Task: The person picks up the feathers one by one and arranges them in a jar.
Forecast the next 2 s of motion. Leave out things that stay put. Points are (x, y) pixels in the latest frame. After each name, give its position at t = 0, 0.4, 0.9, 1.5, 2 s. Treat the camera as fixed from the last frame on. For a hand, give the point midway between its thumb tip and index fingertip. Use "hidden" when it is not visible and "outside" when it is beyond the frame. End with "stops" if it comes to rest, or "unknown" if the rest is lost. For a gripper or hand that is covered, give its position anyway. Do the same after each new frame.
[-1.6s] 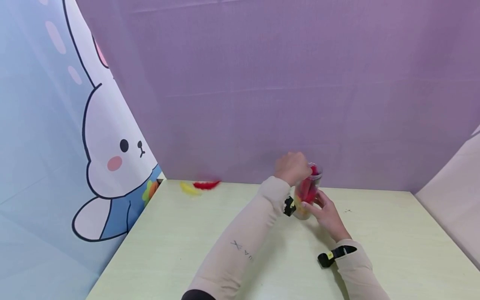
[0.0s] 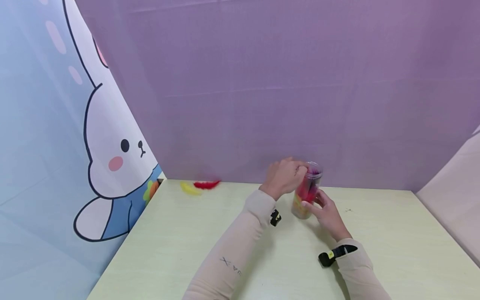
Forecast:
left hand: (305, 166) (299, 162) (260, 177) (210, 189) (197, 192)

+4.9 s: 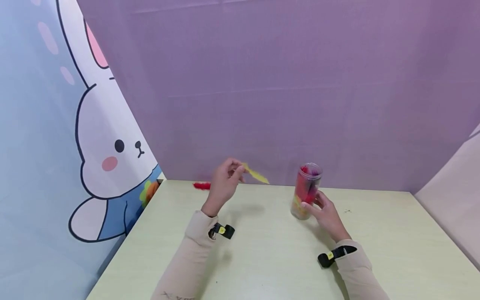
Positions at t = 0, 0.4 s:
yellow feather: (257, 175) (268, 171)
left hand: (244, 168) (254, 163)

